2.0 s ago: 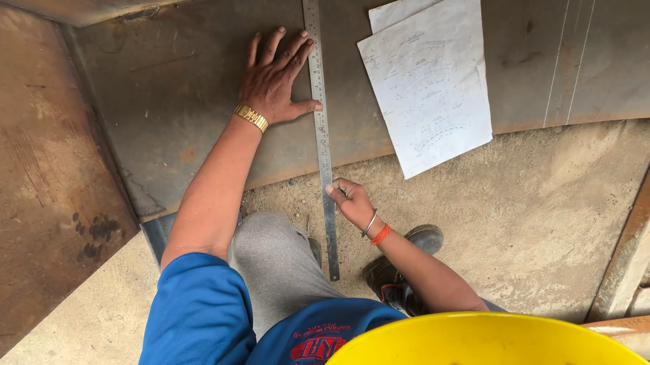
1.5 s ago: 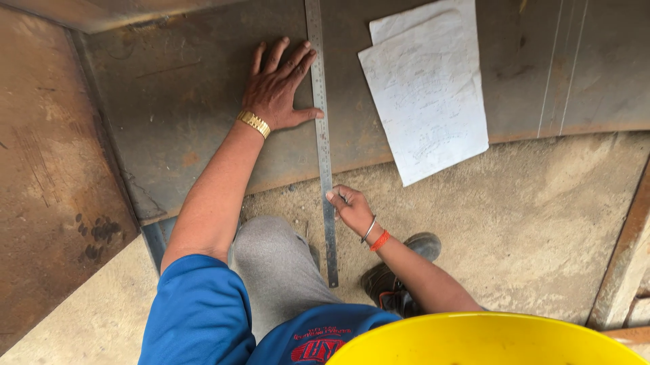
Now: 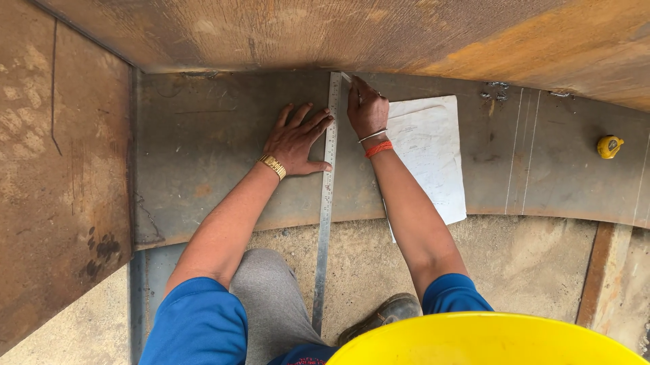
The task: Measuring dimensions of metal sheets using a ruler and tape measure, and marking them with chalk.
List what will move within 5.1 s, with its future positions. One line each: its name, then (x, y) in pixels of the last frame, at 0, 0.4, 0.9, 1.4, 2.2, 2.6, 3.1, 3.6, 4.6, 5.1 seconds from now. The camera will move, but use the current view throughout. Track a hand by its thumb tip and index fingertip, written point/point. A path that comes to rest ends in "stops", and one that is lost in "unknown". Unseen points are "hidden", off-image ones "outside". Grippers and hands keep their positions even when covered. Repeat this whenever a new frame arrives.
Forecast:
long steel ruler: (327, 198) (325, 197) (327, 201) (332, 202) (345, 190) (342, 181) (323, 178) (339, 143) (286, 187) (286, 187)
white chalk stick: (347, 78) (343, 77) (343, 84) (345, 211) (315, 235) (310, 218) (374, 202) (499, 141) hidden hidden
left hand: (329, 172)/(329, 116) (327, 171)/(325, 116) (330, 175)/(327, 120) (336, 175)/(334, 120) (339, 152)/(345, 86) (358, 155)/(339, 101) (333, 155)/(334, 104) (336, 147)/(346, 114) (342, 197)/(340, 164) (348, 193)/(348, 165)
right hand: (353, 86)/(353, 76) (348, 84)/(348, 77) (350, 93)/(347, 84) (352, 223)/(350, 216) (329, 233)/(320, 232) (317, 215)/(313, 215) (375, 209)/(370, 205) (491, 151)/(496, 136) (627, 186)/outside outside

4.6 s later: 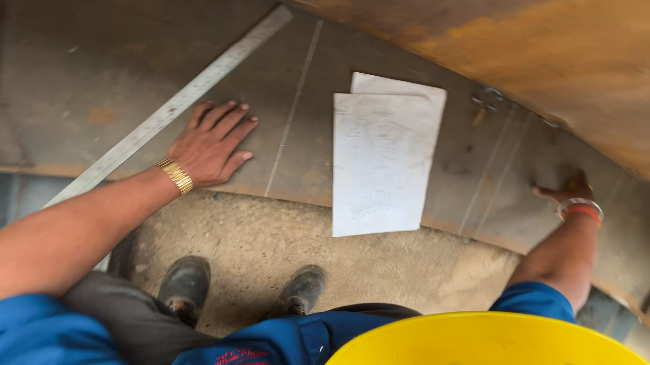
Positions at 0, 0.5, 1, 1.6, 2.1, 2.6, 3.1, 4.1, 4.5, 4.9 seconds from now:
white chalk stick: hidden hidden hidden hidden (281, 190) (284, 177) (373, 164) hidden hidden (352, 174)
yellow tape measure: (583, 185) (583, 185) (603, 203) (520, 137) (253, 171) (236, 195) (216, 158) (220, 157) (221, 158) (217, 161)
left hand: (249, 155)/(252, 119) (260, 154)/(265, 124) (261, 157)/(269, 128) (261, 148)/(261, 112) (258, 165)/(277, 138) (247, 193)/(249, 168) (230, 157)/(229, 150) (237, 163)/(228, 158) stops
right hand: (535, 191)/(581, 170) (555, 197)/(591, 197) (564, 203)/(614, 193) (498, 147)/(516, 137) (266, 194)/(263, 152) (261, 180)/(267, 175) (363, 167)/(366, 163) (353, 183)/(351, 173) (355, 182)/(353, 174) (344, 179)/(346, 170)

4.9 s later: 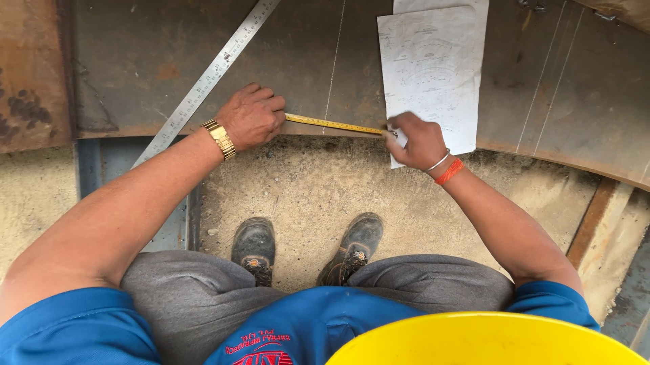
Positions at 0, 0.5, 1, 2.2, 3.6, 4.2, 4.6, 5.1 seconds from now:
white chalk stick: (392, 130) (370, 110) (372, 112) (370, 118) (370, 116) (405, 46) outside outside
yellow tape measure: (270, 115) (270, 115) (273, 115) (274, 117) (275, 112) outside outside outside
left hand: (280, 126)/(271, 122) (280, 127)/(269, 124) (283, 127)/(273, 122) (283, 129)/(274, 123) (284, 125)/(276, 118) outside outside outside
right hand: (384, 135)/(386, 126) (369, 112)/(372, 104) (370, 111)/(377, 105) (366, 119)/(368, 117) (364, 117)/(371, 116) (409, 48)/(410, 33) (419, 5)/outside (418, 8)/outside

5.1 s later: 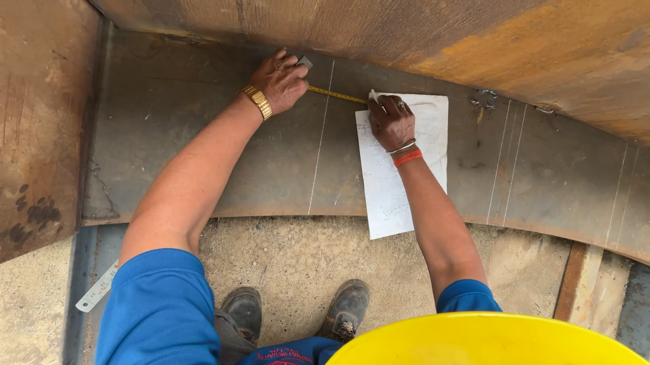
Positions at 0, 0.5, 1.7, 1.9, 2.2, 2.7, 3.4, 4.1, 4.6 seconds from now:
white chalk stick: (373, 96) (371, 97) (371, 102) (375, 95) (366, 102) (367, 102) (367, 101) (389, 110) (229, 204)
yellow tape measure: (292, 84) (294, 87) (295, 93) (294, 95) (295, 94) (299, 92) (297, 91) (294, 93) (120, 88)
left hand: (296, 88)/(290, 94) (298, 90)/(294, 98) (302, 97)/(299, 103) (300, 99)/(296, 106) (299, 99)/(298, 105) (303, 97)/(302, 102) (303, 95)/(302, 100) (292, 100)/(297, 102) (147, 102)/(161, 85)
right hand: (374, 112)/(370, 100) (371, 111)/(365, 98) (373, 116)/(367, 106) (383, 101)/(377, 92) (365, 101)/(364, 98) (365, 103)/(365, 99) (365, 101)/(363, 98) (392, 114)/(397, 113) (222, 208)/(224, 200)

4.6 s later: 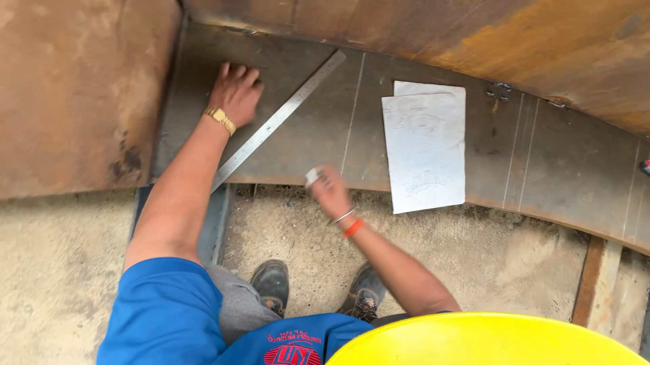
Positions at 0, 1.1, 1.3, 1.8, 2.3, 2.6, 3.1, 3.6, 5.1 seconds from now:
long steel ruler: (254, 142) (265, 143) (267, 155) (279, 167) (290, 171) (305, 178) (315, 174) (319, 167) (321, 175)
white chalk stick: (313, 177) (265, 221) (266, 217) (267, 214) (279, 237) (300, 234) (312, 231) (328, 218) (334, 203)
yellow tape measure: (238, 83) (186, 92) stops
left hand: (255, 94)/(266, 80) (276, 155)/(276, 122) (276, 155)/(284, 127) (294, 158)/(290, 132) (300, 159)/(298, 115) (311, 145)/(318, 114) (318, 148)/(323, 105) (320, 152)/(325, 106) (329, 157)/(336, 111)
right hand: (308, 181)/(308, 175) (246, 225)/(249, 225) (247, 222)/(248, 221) (251, 214)/(249, 210) (270, 234)/(284, 211) (286, 236)/(305, 211) (300, 233)/(319, 209) (313, 213)/(316, 211) (322, 194)/(319, 196)

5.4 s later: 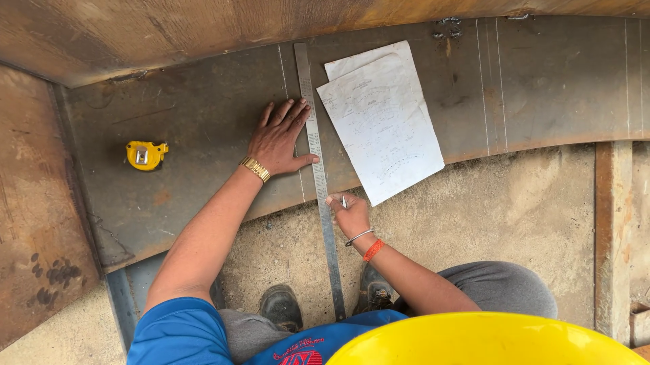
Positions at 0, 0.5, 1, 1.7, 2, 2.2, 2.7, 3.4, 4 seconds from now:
long steel ruler: (320, 178) (321, 186) (321, 181) (320, 183) (324, 183) (325, 188) stops
white chalk stick: (343, 202) (344, 204) (345, 203) (344, 207) (352, 212) (353, 216) (353, 215) (349, 212) (348, 209)
right hand: (328, 199)/(326, 201) (329, 202)/(328, 203) (329, 199)/(328, 202) (328, 203)/(326, 207) (334, 209)/(334, 211) (336, 212)/(336, 214) (336, 211)/(336, 215) (334, 209)/(334, 212) (333, 206)/(336, 209)

